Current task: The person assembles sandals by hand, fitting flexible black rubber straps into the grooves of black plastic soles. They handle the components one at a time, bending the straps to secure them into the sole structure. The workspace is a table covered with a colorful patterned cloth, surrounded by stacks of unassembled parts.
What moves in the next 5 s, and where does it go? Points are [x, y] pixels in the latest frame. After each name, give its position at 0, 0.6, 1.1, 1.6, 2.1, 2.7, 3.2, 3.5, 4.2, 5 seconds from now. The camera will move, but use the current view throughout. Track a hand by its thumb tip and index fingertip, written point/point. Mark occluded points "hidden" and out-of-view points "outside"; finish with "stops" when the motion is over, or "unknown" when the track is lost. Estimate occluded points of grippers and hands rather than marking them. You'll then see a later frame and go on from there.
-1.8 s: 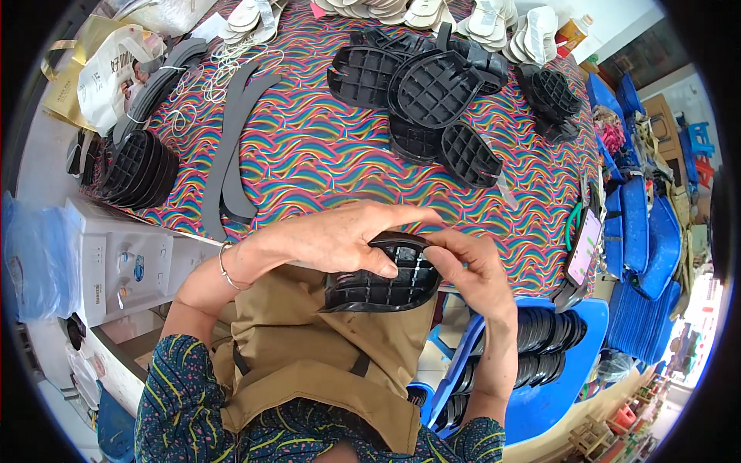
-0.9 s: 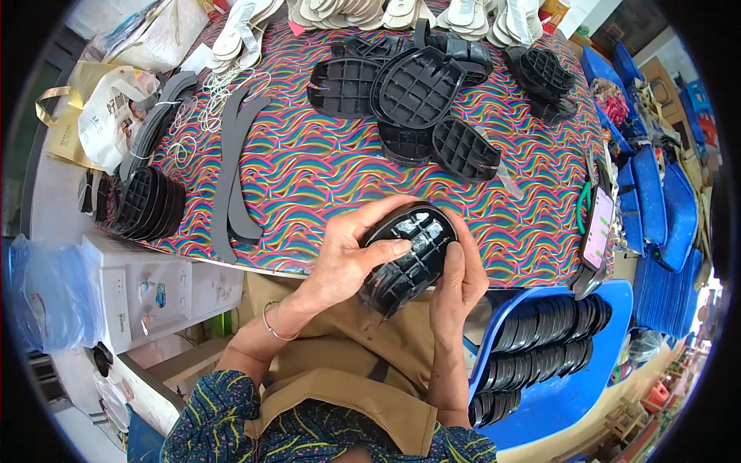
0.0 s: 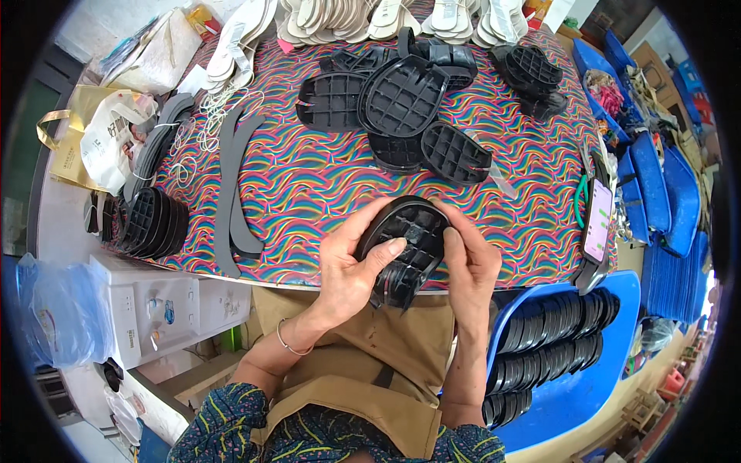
black plastic sole with edge strap: [405, 248] [398, 228] [415, 232] [421, 266] [415, 272] [413, 270] [419, 255] [421, 254] [432, 245] [420, 241]
left hand: [401, 245]/[390, 199] [389, 226]/[361, 178] [409, 243]/[415, 191] [406, 272]/[419, 213] [410, 281]/[418, 214] [407, 273]/[414, 254] [404, 261]/[408, 234] [396, 256]/[402, 234] [425, 249]/[409, 205] [386, 248]/[415, 219]
right hand: [445, 232]/[443, 201] [418, 263]/[415, 251] [437, 232]/[442, 205] [454, 280]/[457, 256] [416, 290]/[411, 258] [415, 285]/[426, 247] [421, 269]/[436, 240] [423, 266]/[439, 239] [475, 250]/[463, 233] [428, 233]/[439, 238]

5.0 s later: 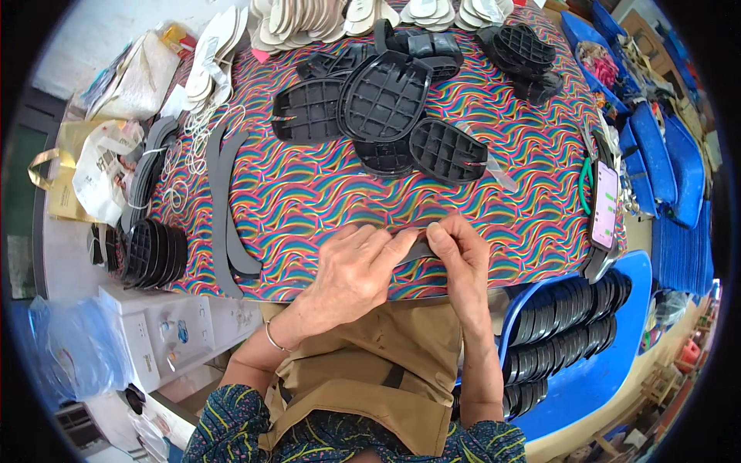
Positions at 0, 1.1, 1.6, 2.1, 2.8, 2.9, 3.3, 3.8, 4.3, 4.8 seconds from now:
black plastic sole with edge strap: [417, 249] [410, 246] [409, 244] [381, 249] [453, 267] [463, 260] [448, 257] [428, 273] [404, 283] [393, 295]
left hand: [382, 260]/[409, 229] [380, 255]/[417, 230] [382, 252]/[418, 228] [374, 260]/[393, 244] [361, 303]/[355, 216] [366, 259]/[383, 196] [404, 256]/[420, 240] [391, 247]/[408, 233] [384, 250]/[394, 250] [386, 262]/[392, 263]
right hand: [425, 240]/[437, 244] [429, 224]/[433, 221] [423, 254]/[434, 237] [445, 275]/[440, 291] [509, 265]/[486, 244] [517, 263]/[494, 242] [502, 265]/[484, 243] [480, 264]/[459, 245] [446, 257]/[427, 248] [416, 274]/[413, 261]

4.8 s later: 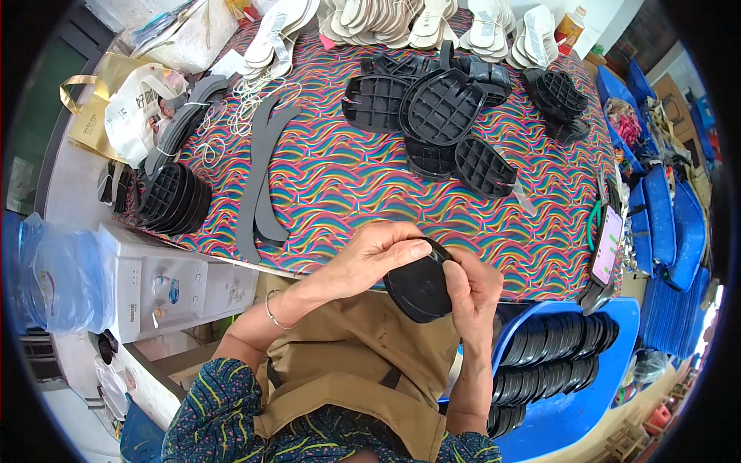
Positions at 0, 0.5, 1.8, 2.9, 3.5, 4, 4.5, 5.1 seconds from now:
black plastic sole with edge strap: [419, 281] [388, 296] [344, 235] [323, 212] [332, 229] [323, 219] [183, 182] [173, 197]
left hand: [422, 248]/[423, 252] [362, 283]/[391, 222] [294, 186]/[345, 162] [258, 172]/[315, 144] [280, 193]/[345, 163] [277, 181]/[328, 151] [198, 175]/[183, 127] [197, 173]/[177, 143]
right hand: [445, 264]/[442, 253] [435, 258]/[407, 257] [397, 233]/[383, 209] [375, 208]/[367, 190] [350, 192]/[347, 188] [365, 204]/[359, 190] [338, 218]/[331, 208] [324, 236]/[316, 225]

